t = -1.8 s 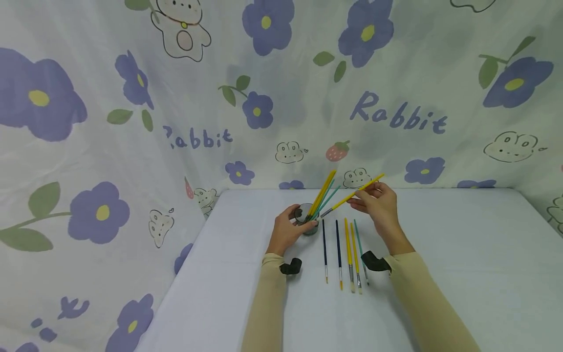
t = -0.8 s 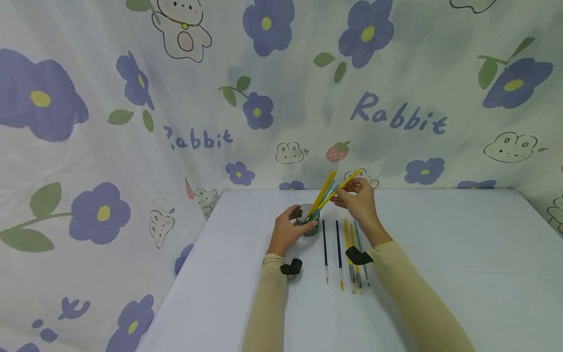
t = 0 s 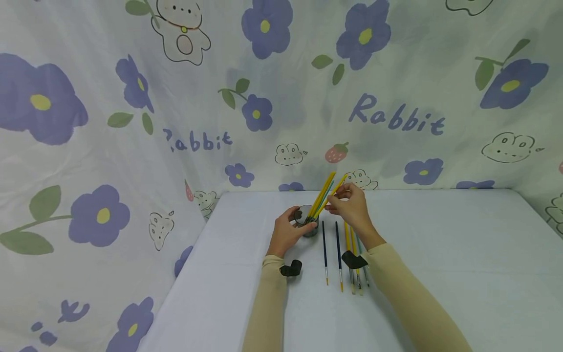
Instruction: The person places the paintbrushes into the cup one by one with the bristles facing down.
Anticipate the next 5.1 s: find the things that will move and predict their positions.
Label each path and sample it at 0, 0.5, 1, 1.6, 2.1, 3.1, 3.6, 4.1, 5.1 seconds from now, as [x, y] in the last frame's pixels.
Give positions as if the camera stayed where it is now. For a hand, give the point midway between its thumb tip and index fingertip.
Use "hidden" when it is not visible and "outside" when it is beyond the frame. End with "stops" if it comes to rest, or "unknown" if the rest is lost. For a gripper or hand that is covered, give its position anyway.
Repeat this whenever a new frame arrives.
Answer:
teal paintbrush: [361, 252] [361, 252] [361, 252] [361, 252] [361, 252] [371, 254] [364, 240] [359, 219] [353, 199]
right hand: [323, 195] [331, 194] [352, 203] [355, 216] [350, 231] [358, 245] [357, 225] [358, 209] [352, 193]

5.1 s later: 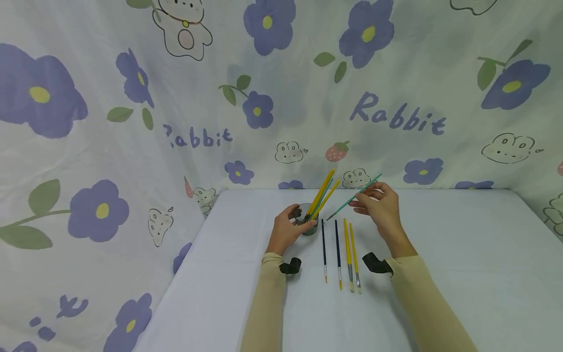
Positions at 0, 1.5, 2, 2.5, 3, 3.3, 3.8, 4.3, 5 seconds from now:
teal paintbrush: [354, 198] [333, 194] [330, 197] [325, 203] stops
right hand: [353, 192] [330, 190] [326, 194] [324, 197] [346, 197] [353, 204] [355, 210] [347, 229] [346, 241]

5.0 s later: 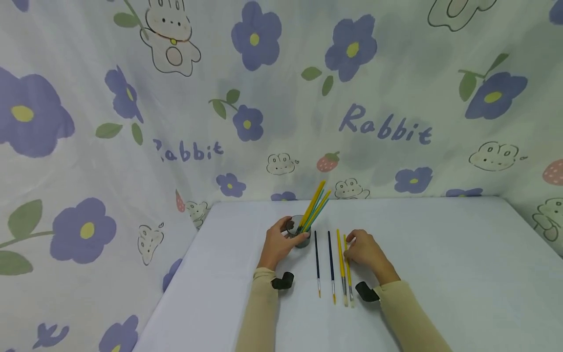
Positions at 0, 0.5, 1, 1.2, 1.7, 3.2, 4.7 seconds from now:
slim yellow paintbrush: [348, 269] [355, 272] [360, 275] [358, 268] [349, 246] [334, 207] [321, 209]
right hand: [339, 251] [344, 255] [346, 258] [346, 252] [345, 229] [333, 198] [314, 204]

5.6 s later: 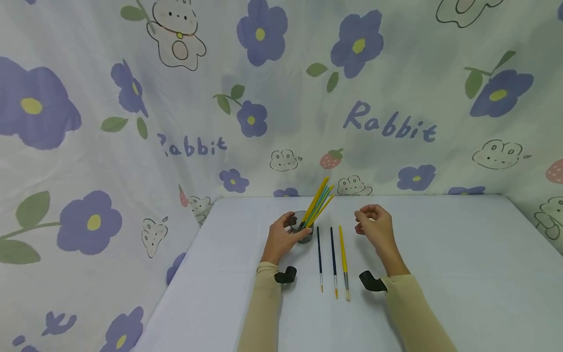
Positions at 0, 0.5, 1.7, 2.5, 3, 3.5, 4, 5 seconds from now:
thick yellow paintbrush: [344, 262] [344, 262] [344, 262] [348, 256] [349, 236] [348, 226] [349, 211] [332, 186]
right hand: [351, 212] [346, 221] [336, 248] [340, 242] [346, 224] [350, 213] [351, 201] [326, 183]

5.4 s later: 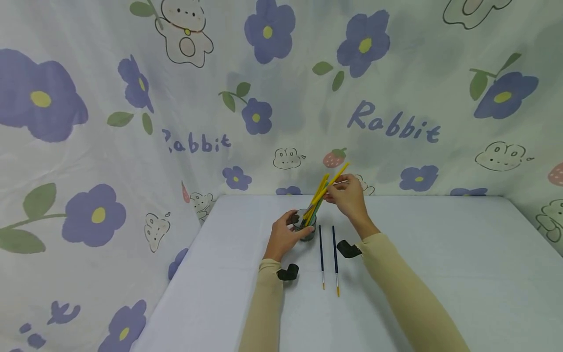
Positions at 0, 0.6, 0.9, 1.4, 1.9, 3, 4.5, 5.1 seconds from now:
thick yellow paintbrush: [328, 189] [319, 194] [312, 198] stops
dark blue paintbrush: [336, 261] [336, 261] [336, 261] [336, 261] [336, 261] [336, 261] [344, 262] [346, 247]
right hand: [322, 183] [313, 189] [316, 188] [338, 192] [346, 211] [331, 235] [333, 255] [340, 236]

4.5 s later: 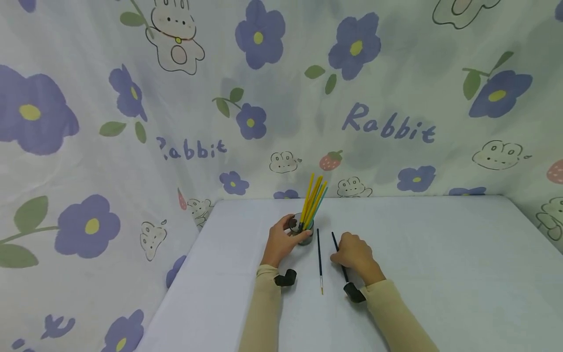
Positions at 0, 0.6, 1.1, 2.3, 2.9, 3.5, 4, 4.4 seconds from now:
dark blue paintbrush: [342, 265] [343, 250] [346, 231] [348, 204] [338, 206] [328, 211] [324, 211] [317, 214]
right hand: [330, 258] [337, 239] [345, 222] [343, 203] [332, 205] [323, 210] [316, 213] [316, 212]

